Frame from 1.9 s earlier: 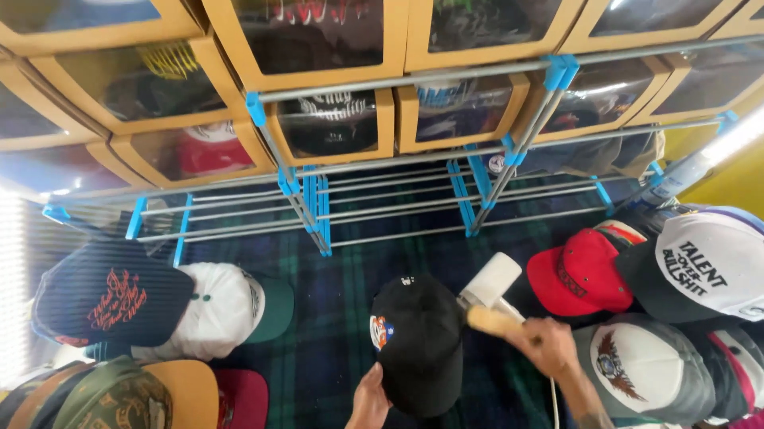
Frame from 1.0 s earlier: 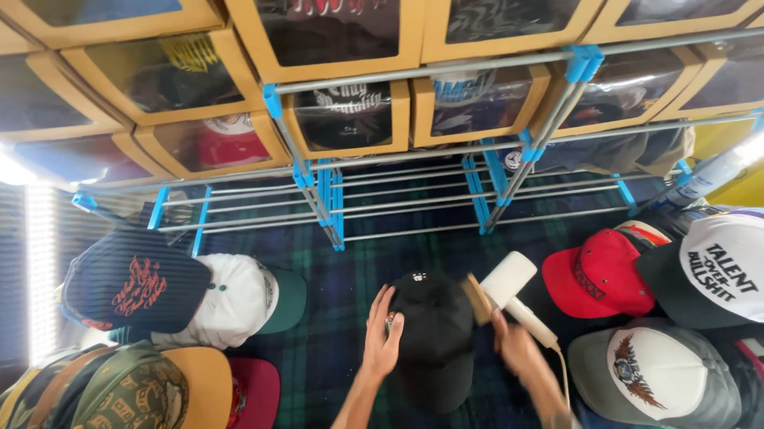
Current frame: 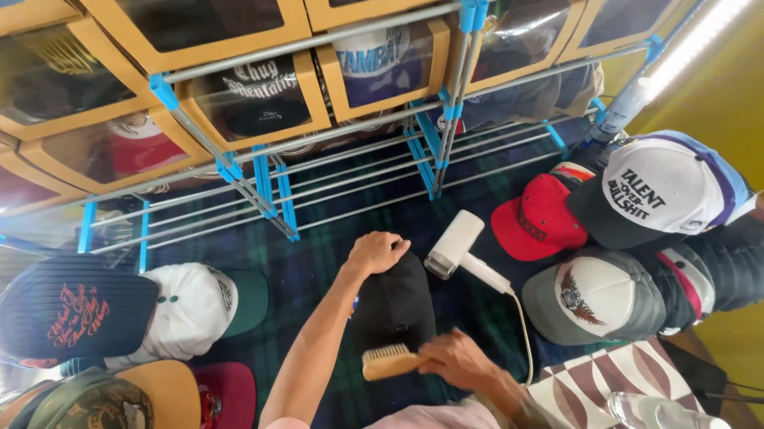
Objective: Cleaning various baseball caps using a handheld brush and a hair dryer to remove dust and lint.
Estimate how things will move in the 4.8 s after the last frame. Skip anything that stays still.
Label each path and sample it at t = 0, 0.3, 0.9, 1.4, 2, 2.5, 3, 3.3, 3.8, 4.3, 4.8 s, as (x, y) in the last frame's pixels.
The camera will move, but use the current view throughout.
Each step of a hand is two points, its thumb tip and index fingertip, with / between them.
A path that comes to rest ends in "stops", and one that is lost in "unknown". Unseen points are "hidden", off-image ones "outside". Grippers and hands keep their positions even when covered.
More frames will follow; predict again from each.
black baseball cap with colorful side patch: (395, 310) (393, 316) (395, 311) (391, 306) (386, 307) (384, 296) (378, 278) (384, 276) (381, 265) (383, 278) (382, 283)
wooden handheld brush: (396, 362) (452, 341) (389, 374) (424, 357) (497, 295) (445, 262) (432, 250) (399, 325) (342, 282) (371, 214) (425, 224)
left hand: (409, 241)/(403, 250) (409, 243)/(402, 252) (410, 243)/(401, 255) (401, 242)/(399, 243) (336, 293)/(340, 283) (335, 280)/(347, 276) (333, 267)/(342, 259) (356, 305)/(362, 304) (363, 310)/(368, 310) (362, 310)/(367, 306) (360, 312)/(366, 312)
right hand: (426, 364)/(434, 361) (471, 349)/(468, 337) (421, 382)/(417, 374) (442, 367)/(455, 364) (483, 321)/(493, 333) (427, 286)/(421, 276) (424, 273)/(431, 275) (417, 331)/(427, 322) (366, 297)/(357, 271) (368, 211)/(381, 213) (437, 223)/(437, 224)

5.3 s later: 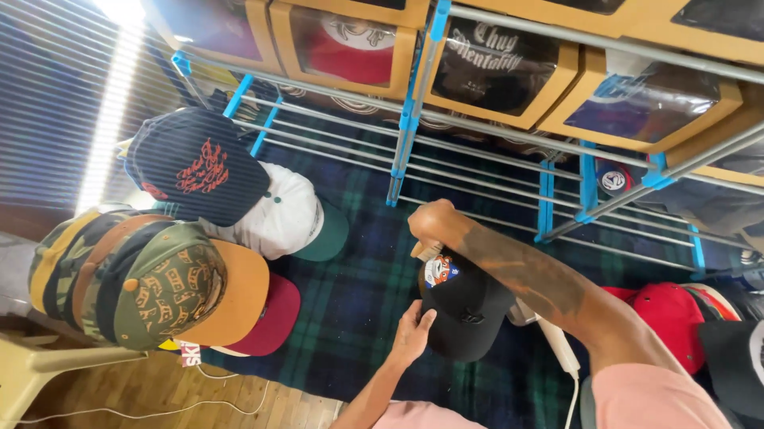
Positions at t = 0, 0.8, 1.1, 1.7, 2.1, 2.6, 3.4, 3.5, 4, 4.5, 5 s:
black baseball cap with colorful side patch: (466, 302) (464, 288) stops
wooden handheld brush: (426, 248) (471, 351) (492, 303) (505, 330) (416, 326) (454, 347) (441, 336) (461, 321) (496, 317) (525, 242) (521, 293)
left hand: (433, 309)/(435, 311) (431, 306)/(434, 304) (433, 304)/(435, 308) (430, 304)/(428, 303) (393, 295)/(420, 313) (394, 294)/(429, 309) (398, 300)/(426, 316) (399, 299)/(424, 315) (418, 303)/(433, 316) (421, 303)/(435, 313) (424, 293)/(435, 295)
right hand: (429, 247)/(431, 245) (500, 368)/(488, 352) (520, 324)/(520, 309) (508, 351)/(515, 338) (447, 351)/(434, 333) (464, 367)/(473, 359) (468, 351)/(473, 351) (479, 339)/(484, 340) (505, 327)/(508, 331) (533, 255)/(534, 280) (524, 327)/(520, 327)

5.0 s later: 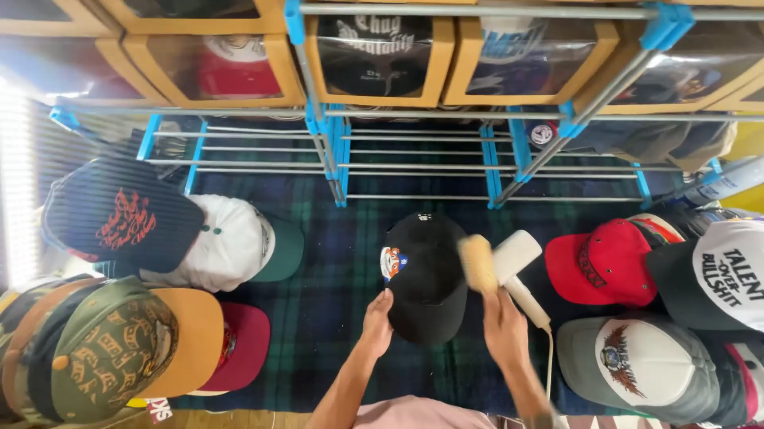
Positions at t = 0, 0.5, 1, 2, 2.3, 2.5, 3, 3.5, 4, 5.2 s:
wooden handheld brush: (480, 267) (384, 225) (452, 331) (505, 285) (492, 316) (435, 325) (454, 306) (444, 274) (412, 304) (489, 320)
left hand: (390, 287)/(403, 286) (366, 296)/(391, 301) (370, 296)/(393, 305) (393, 292)/(384, 283) (390, 294)/(389, 292) (384, 303)/(377, 289) (384, 295)/(391, 299) (385, 295)/(389, 296) (350, 295)/(385, 296) (381, 303)/(390, 306)
right hand: (488, 299)/(485, 300) (369, 249)/(375, 255) (473, 330)/(473, 329) (477, 308)/(471, 318) (464, 345)/(462, 343) (433, 339)/(437, 325) (457, 316)/(458, 307) (437, 290)/(443, 284) (415, 329)/(416, 319) (487, 344)/(493, 340)

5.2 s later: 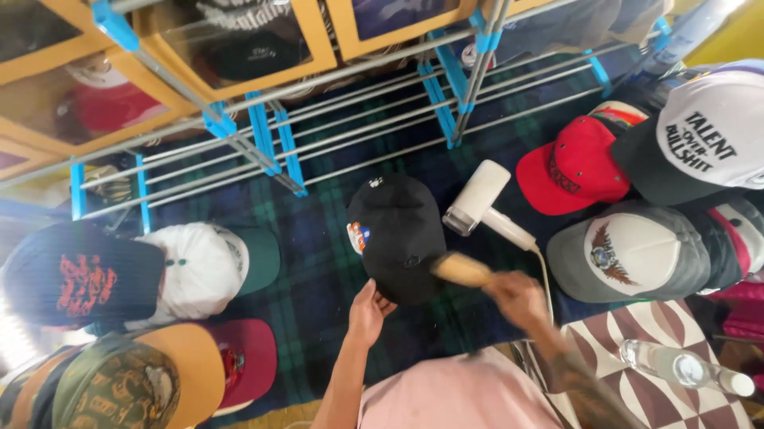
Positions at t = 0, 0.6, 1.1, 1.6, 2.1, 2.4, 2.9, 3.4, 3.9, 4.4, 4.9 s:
black baseball cap with colorful side patch: (398, 238) (405, 241) (408, 218) (408, 255) (357, 234) (350, 219) (372, 204) (348, 220) (359, 215) (359, 227) (394, 239)
wooden handheld brush: (466, 272) (478, 281) stops
left hand: (373, 281)/(384, 281) (392, 211)/(385, 194) (384, 218)/(371, 209) (357, 311)/(402, 254) (281, 232)/(296, 214) (320, 253)/(317, 215) (308, 253)/(333, 214) (312, 235)/(342, 202) (411, 254)/(362, 218) (383, 265)/(387, 244) (316, 233)/(325, 213)
right hand: (485, 288)/(490, 283) (442, 257)/(451, 259) (450, 223)/(447, 215) (433, 188)/(427, 191) (409, 236)/(396, 230) (410, 236)/(403, 230) (436, 191)/(463, 217) (394, 261)/(405, 256) (408, 256)/(404, 231) (448, 186)/(417, 198) (422, 186)/(420, 185)

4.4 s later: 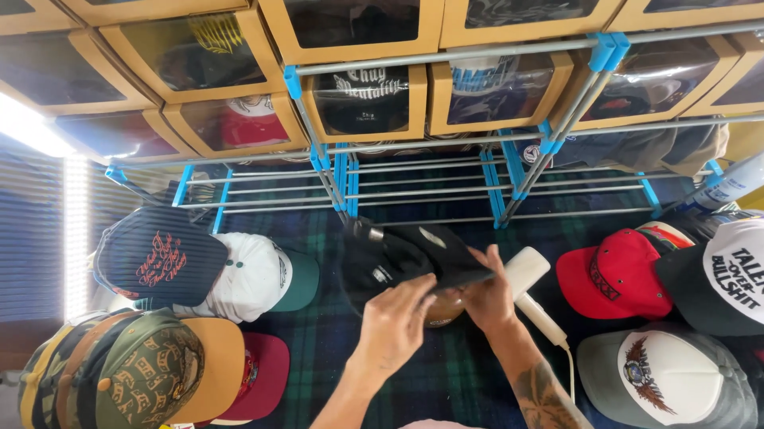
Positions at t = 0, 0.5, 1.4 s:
black baseball cap with colorful side patch: (406, 262) (434, 281) (424, 278)
left hand: (423, 297)/(431, 279) (369, 258)/(380, 244) (450, 323)/(440, 283)
right hand: (490, 249)/(459, 253) (469, 241)/(467, 241) (464, 297)/(457, 264)

